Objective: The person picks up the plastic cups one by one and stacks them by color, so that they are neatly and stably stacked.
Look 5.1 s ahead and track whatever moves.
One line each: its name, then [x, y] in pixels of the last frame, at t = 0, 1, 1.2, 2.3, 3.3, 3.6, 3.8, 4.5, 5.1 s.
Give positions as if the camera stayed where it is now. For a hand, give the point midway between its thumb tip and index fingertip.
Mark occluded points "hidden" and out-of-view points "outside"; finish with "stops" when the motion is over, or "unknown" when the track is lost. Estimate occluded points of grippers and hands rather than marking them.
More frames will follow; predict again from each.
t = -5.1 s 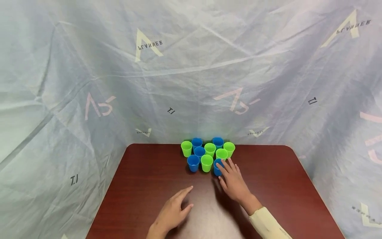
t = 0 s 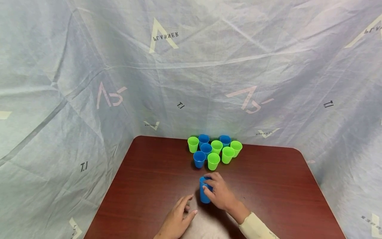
blue plastic cup: [205, 191] [190, 203] [188, 204] [187, 210] [186, 216] stops
left hand: [196, 203] [191, 200] [189, 201] [188, 215] stops
right hand: [203, 186] [188, 199] [187, 202] [185, 217] [180, 215] [182, 210] [183, 205] [185, 195] [191, 184]

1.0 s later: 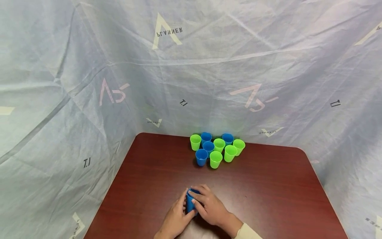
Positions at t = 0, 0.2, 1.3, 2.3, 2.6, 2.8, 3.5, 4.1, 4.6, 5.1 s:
blue plastic cup: [192, 201] [190, 202] [188, 208] [188, 213] stops
left hand: [192, 198] [191, 199] [190, 213] [190, 213] stops
right hand: [190, 197] [189, 200] [187, 215] [182, 213] [184, 208] [185, 203] [187, 193] [193, 182] [196, 172] [195, 165]

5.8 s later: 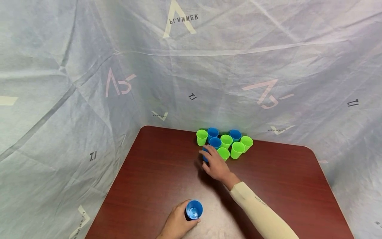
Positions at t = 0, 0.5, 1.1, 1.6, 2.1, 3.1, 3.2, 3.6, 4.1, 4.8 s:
blue plastic cup: [207, 153] [206, 153] [206, 154] [207, 154] [217, 159] [208, 158] [206, 157] [204, 156] [203, 158] [201, 168]
right hand: [202, 157] [201, 157] [201, 157] [201, 158] [202, 163] [205, 167] [205, 165] [205, 162] [202, 166] [202, 178]

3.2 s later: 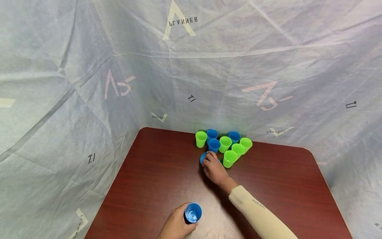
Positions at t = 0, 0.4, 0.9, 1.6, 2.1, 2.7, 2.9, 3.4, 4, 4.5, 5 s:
blue plastic cup: [193, 213] [193, 214] [193, 213] [193, 213] [193, 213] [193, 215] [194, 217] [192, 219] stops
blue plastic cup: [205, 159] [203, 157] [202, 159] [201, 170] [198, 178] [195, 193] [194, 199] [194, 205] [193, 206] [193, 211] [194, 212]
right hand: [204, 167] [204, 163] [201, 168] [201, 180] [199, 188] [198, 201] [199, 205] [198, 210] [198, 215] [196, 223] [199, 223]

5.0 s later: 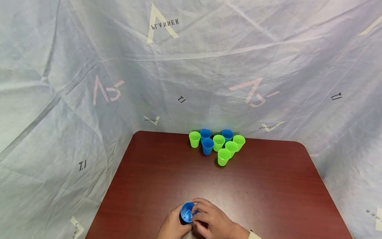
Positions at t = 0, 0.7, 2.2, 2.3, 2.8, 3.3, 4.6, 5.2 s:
right hand: [194, 223] [191, 218] [199, 180] [199, 178] [200, 172] [202, 164] [205, 146] [206, 146]

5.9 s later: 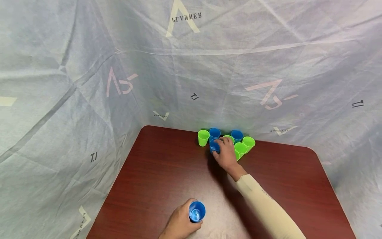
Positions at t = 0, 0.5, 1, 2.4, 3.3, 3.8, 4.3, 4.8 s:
blue plastic cup: [215, 147] [218, 147] [217, 155] [212, 171] [209, 186] [203, 194] [200, 198] [199, 203]
right hand: [214, 146] [216, 146] [217, 157] [215, 166] [206, 176] [200, 182] [197, 186] [193, 201]

